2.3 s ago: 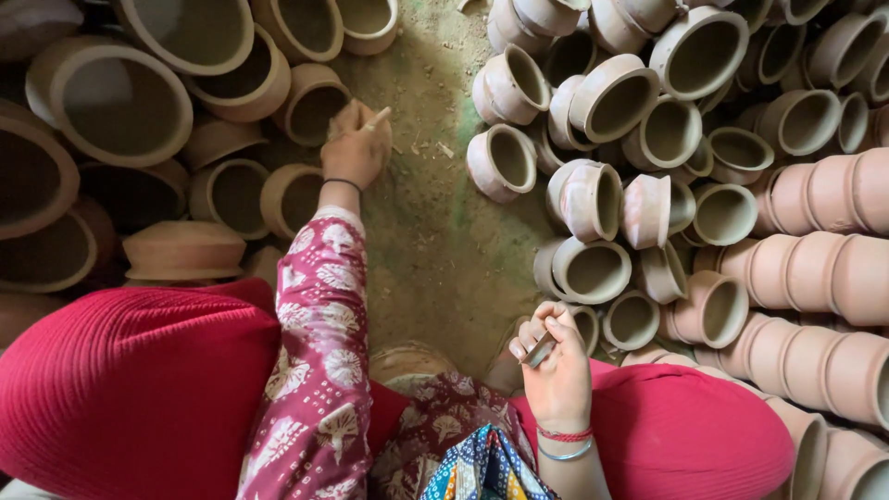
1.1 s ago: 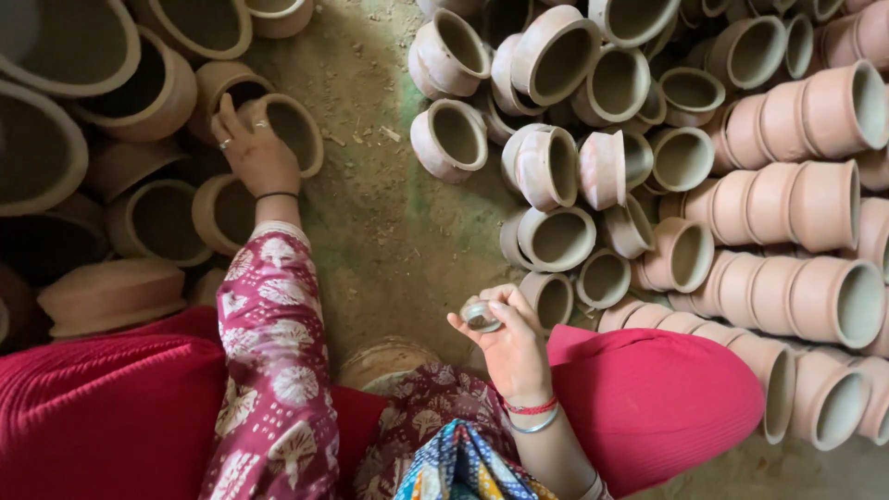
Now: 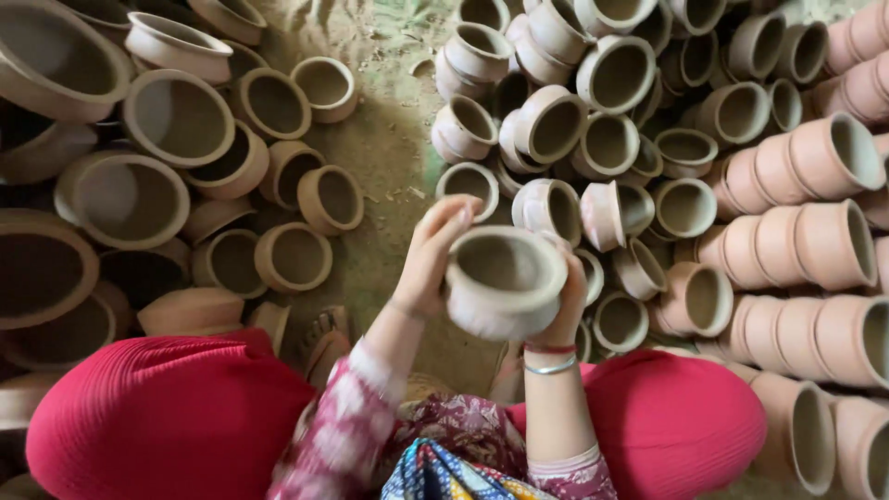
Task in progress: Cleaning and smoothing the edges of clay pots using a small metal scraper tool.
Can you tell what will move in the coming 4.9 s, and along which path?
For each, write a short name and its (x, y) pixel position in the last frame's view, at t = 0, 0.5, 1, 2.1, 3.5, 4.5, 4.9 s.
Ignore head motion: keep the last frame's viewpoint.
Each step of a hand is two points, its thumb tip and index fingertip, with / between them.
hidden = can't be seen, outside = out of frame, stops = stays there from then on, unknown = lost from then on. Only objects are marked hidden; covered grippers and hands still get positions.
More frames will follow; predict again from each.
small metal ring scraper: hidden (500, 273) (513, 288) (539, 290) (538, 298) hidden hidden
pinkish rimmed clay pot: (504, 281) (450, 282) (454, 272) (475, 274) (481, 296) (469, 311) (497, 292)
left hand: (462, 211)/(475, 207) (411, 292)/(426, 241) (409, 284)/(409, 231) (436, 299)/(422, 229) (437, 313)/(433, 246) (450, 297)/(453, 251) (478, 305)/(480, 302)
right hand: (564, 250)/(539, 237) (491, 280)/(502, 252) (502, 291)/(519, 269) (512, 291)/(540, 268) (518, 304)/(536, 280) (464, 295)/(468, 268) (535, 282)/(505, 252)

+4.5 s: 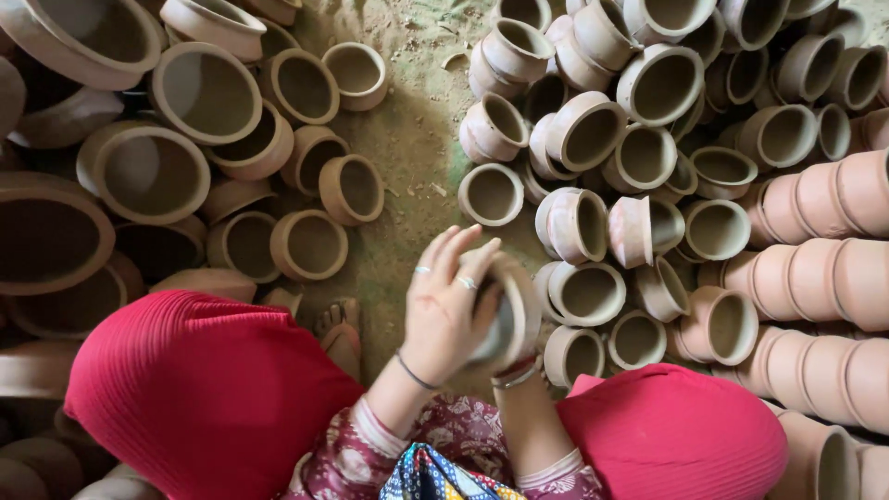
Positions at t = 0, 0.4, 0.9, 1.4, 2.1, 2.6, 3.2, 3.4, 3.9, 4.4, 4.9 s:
small metal ring scraper: hidden hidden (547, 283) (550, 276) (554, 283) (519, 298) (515, 296) (512, 297) (509, 324) (505, 311) (527, 314)
pinkish rimmed clay pot: (500, 308) (529, 292) (512, 322) (514, 324) (510, 325) (489, 292) (487, 282) (482, 279) (480, 267) (492, 282) (490, 281)
left hand: (488, 292)/(498, 246) (513, 303)/(514, 300) (498, 299)/(495, 303) (507, 313)/(494, 313) (525, 317)/(495, 314) (500, 285)/(503, 272) (485, 282)/(489, 283) (483, 285)/(487, 278) (451, 255)/(454, 273) (453, 261)/(463, 283) (440, 253)/(462, 274)
right hand: (491, 292)/(497, 265) (566, 284)/(537, 252) (553, 297)/(535, 256) (554, 284)/(532, 253) (560, 293)/(564, 256) (502, 310)/(532, 264) (487, 294)/(524, 261) (485, 291)/(516, 261) (493, 319)/(508, 290) (472, 317)/(504, 280) (500, 318)/(534, 279)

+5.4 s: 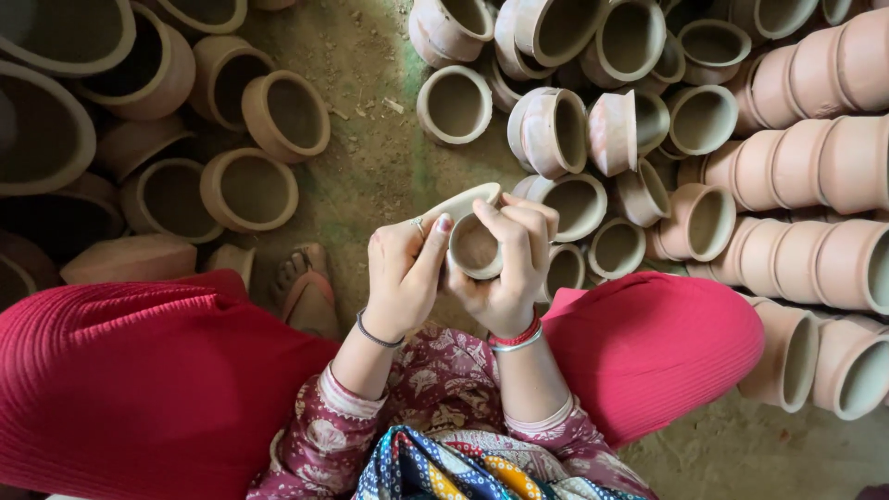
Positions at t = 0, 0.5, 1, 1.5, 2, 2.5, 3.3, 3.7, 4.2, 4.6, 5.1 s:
small metal ring scraper: (476, 246) (523, 249) (579, 209) (492, 246) (487, 250) (491, 251) (475, 256) (472, 261) (566, 192) (549, 235) (543, 235)
pinkish rimmed clay pot: (461, 233) (463, 236) (505, 245) (458, 229) (454, 231) (456, 230) (450, 219) (439, 217) (467, 219) (468, 232) (468, 238)
left hand: (448, 219)/(460, 207) (457, 219)/(454, 228) (492, 245)/(465, 260) (450, 214)/(434, 258) (447, 215)/(435, 262) (448, 216)/(437, 265) (385, 190)/(398, 242) (364, 180)/(378, 231) (389, 183)/(438, 186) (407, 262)/(451, 209) (400, 253)/(444, 205)
right hand: (441, 253)/(483, 204) (479, 244)/(492, 214) (582, 217)/(584, 176) (466, 255)/(496, 203) (456, 251)/(489, 214) (461, 249)/(495, 216) (441, 260)/(475, 216) (443, 270)/(472, 219) (584, 203)/(555, 153) (550, 256)/(534, 209) (543, 255)/(523, 208)

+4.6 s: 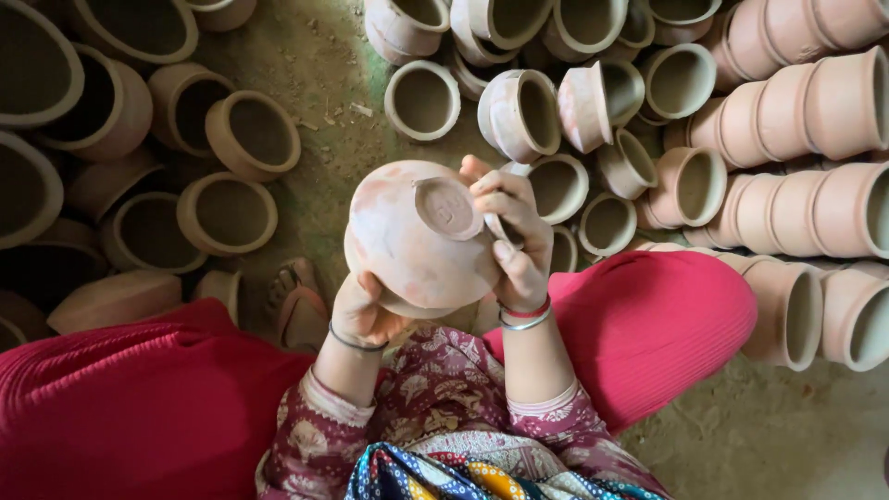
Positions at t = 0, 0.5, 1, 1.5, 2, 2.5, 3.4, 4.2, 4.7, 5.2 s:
small metal ring scraper: (500, 231) (494, 231) (459, 235) (471, 237) (485, 240) (471, 235) (480, 191) (462, 247) (473, 226) (489, 209)
pinkish rimmed clay pot: (422, 237) (424, 244) (408, 241) (434, 252) (410, 249) (399, 256) (428, 241) (398, 241) (417, 246) (415, 231)
left hand: (364, 277)/(411, 215) (355, 269)/(404, 212) (444, 289)/(454, 246) (443, 323)/(457, 294) (385, 304)/(407, 219) (460, 316)/(466, 282) (444, 304)/(451, 254) (429, 291)/(443, 272) (455, 310)/(465, 279) (402, 248)/(413, 255)
right hand: (504, 251)/(481, 206) (497, 251)/(472, 206) (452, 243)/(427, 204) (476, 199)/(452, 175) (489, 264)/(462, 223) (472, 249)/(450, 216) (484, 201)/(462, 165) (460, 269)/(459, 217) (466, 226)/(463, 195) (511, 211)/(494, 164)

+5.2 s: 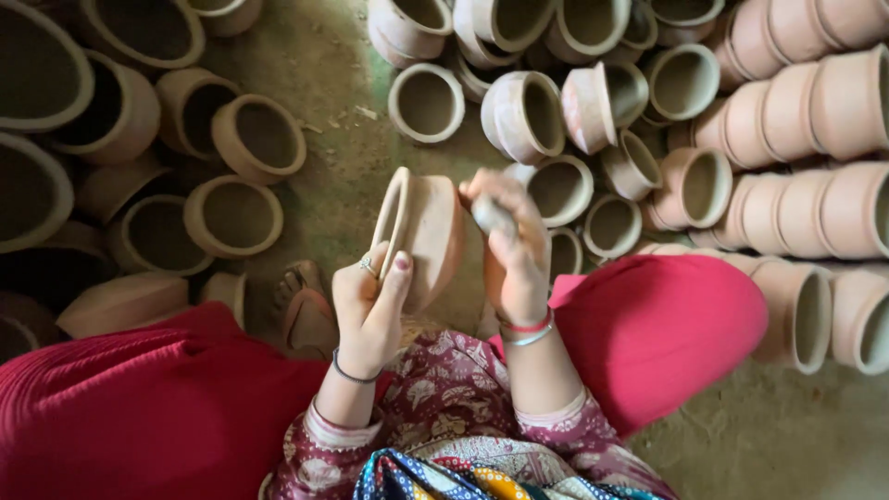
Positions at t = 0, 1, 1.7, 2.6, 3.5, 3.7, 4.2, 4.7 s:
small metal ring scraper: (493, 217) (446, 281) hidden (488, 192) (478, 190) (488, 191) (482, 187) (477, 187)
pinkish rimmed clay pot: (418, 239) (394, 265) (441, 265) (454, 259) (453, 257) (451, 256) (355, 258) (156, 181)
left hand: (405, 256)/(417, 262) (330, 310)/(385, 255) (444, 301)/(412, 309) (493, 311)/(472, 307) (449, 267)/(440, 301) (447, 265)/(432, 289) (341, 258)/(357, 236) (193, 219)/(172, 213)
right hand: (516, 219)/(499, 171) (443, 290)/(425, 244) (485, 211)/(453, 187) (500, 208)/(473, 166) (493, 201)/(466, 169) (504, 204)/(483, 162) (493, 194)/(485, 151) (492, 195)/(482, 149)

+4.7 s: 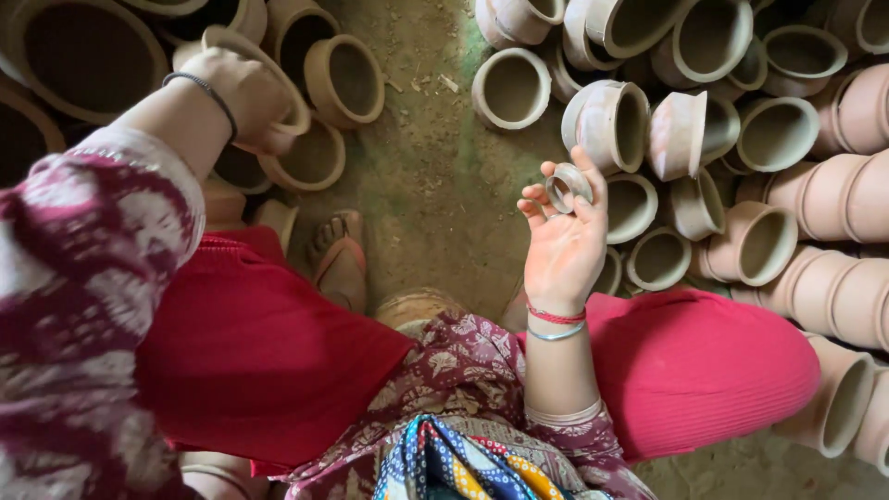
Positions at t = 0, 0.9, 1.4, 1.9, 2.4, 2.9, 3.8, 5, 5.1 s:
small metal ring scraper: (568, 187) (572, 189) (452, 248) (487, 226) (521, 205) (597, 184) (634, 229) (539, 228) (516, 239)
pinkish rimmed clay pot: (250, 92) (232, 86) (215, 96) stops
pale greyish clay pot: (511, 89) (511, 89) (511, 89) (511, 89) (490, 144) (558, 210) (528, 246) (493, 186) (478, 176)
left hand: (271, 139)/(253, 128) (224, 132)/(217, 134) (366, 166)/(363, 164) (483, 147)/(497, 121) (476, 153)/(473, 156) (510, 169)/(518, 180) (421, 150)/(460, 149) (430, 197)/(421, 139) (426, 194)/(415, 138)
right hand: (584, 200)/(584, 152) (579, 199)/(583, 151) (447, 264)/(450, 220) (472, 283)/(492, 270) (514, 207)/(537, 184) (602, 197)/(585, 154) (643, 250)/(667, 159) (523, 228)/(561, 200) (498, 239)/(535, 216)

